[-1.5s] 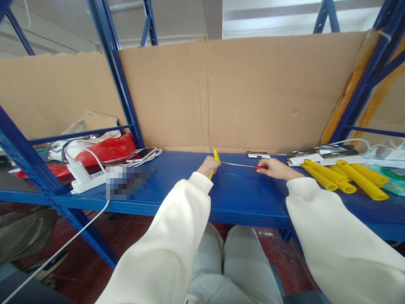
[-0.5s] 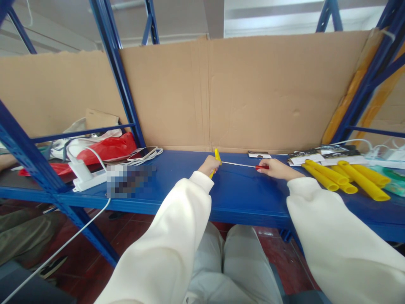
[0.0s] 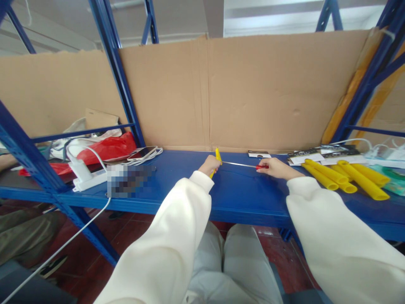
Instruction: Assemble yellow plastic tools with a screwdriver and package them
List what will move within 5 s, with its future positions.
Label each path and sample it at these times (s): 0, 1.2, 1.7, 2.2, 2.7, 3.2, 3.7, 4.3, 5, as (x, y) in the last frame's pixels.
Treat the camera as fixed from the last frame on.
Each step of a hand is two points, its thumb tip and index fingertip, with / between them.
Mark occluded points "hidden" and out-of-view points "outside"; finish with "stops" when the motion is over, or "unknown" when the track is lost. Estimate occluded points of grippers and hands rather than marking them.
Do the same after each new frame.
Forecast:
yellow plastic T-shaped scraper: (217, 161) hidden (219, 165) (222, 166) (223, 166) (223, 166) (222, 167) (225, 167) (225, 168)
red-handled screwdriver: (251, 166) (252, 165) (255, 167) (260, 167) stops
right hand: (254, 169)/(260, 170) (255, 169)/(260, 171) (258, 170)/(263, 171) (267, 170)/(267, 170) (269, 163)/(264, 164) (269, 155)/(263, 152) (266, 159)/(258, 157) (263, 159)/(257, 158) unknown

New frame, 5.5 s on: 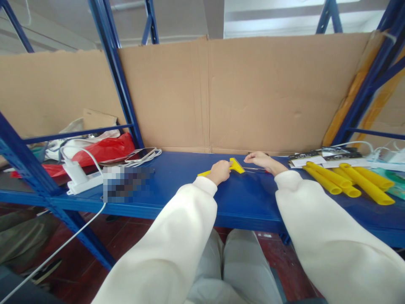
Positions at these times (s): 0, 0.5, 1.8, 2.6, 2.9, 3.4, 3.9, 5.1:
yellow plastic T-shaped scraper: (225, 169) (225, 168) (225, 169) (228, 166) (232, 164) (232, 162) (224, 165) (223, 170)
left hand: (228, 170)/(231, 164) (229, 169)/(235, 164) (230, 170)/(237, 165) (230, 167)/(235, 159) (230, 171)/(239, 160) (229, 169)/(239, 160) (229, 163)/(230, 150) (229, 167)/(228, 154)
right hand: (245, 161)/(244, 163) (238, 166)/(238, 168) (238, 169)/(238, 162) (236, 163)/(235, 157) (238, 161)/(238, 156) (244, 154)/(242, 155) (271, 162)/(266, 159) unknown

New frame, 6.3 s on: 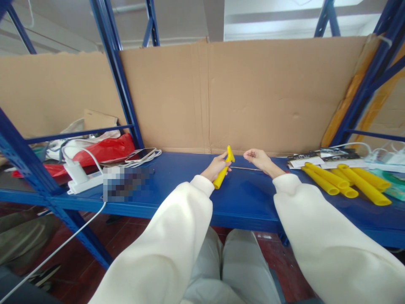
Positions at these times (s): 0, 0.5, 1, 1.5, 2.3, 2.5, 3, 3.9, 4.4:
red-handled screwdriver: (259, 170) (259, 170) (259, 170) (259, 170) (259, 170) (259, 170) (259, 170) (258, 162) (256, 162)
left hand: (231, 163)/(227, 151) (238, 168)/(238, 155) (237, 168)/(239, 157) (238, 168)/(240, 156) (238, 165)/(240, 154) (236, 164)/(237, 153) (227, 162)/(223, 152) (223, 163)/(219, 154) (223, 165)/(221, 155)
right hand: (240, 155)/(244, 156) (236, 154)/(241, 156) (237, 155)/(241, 157) (236, 156)/(241, 157) (237, 154)/(238, 156) (238, 152)/(241, 154) (262, 172)/(268, 174) (263, 166)/(268, 166) (259, 166)/(265, 166)

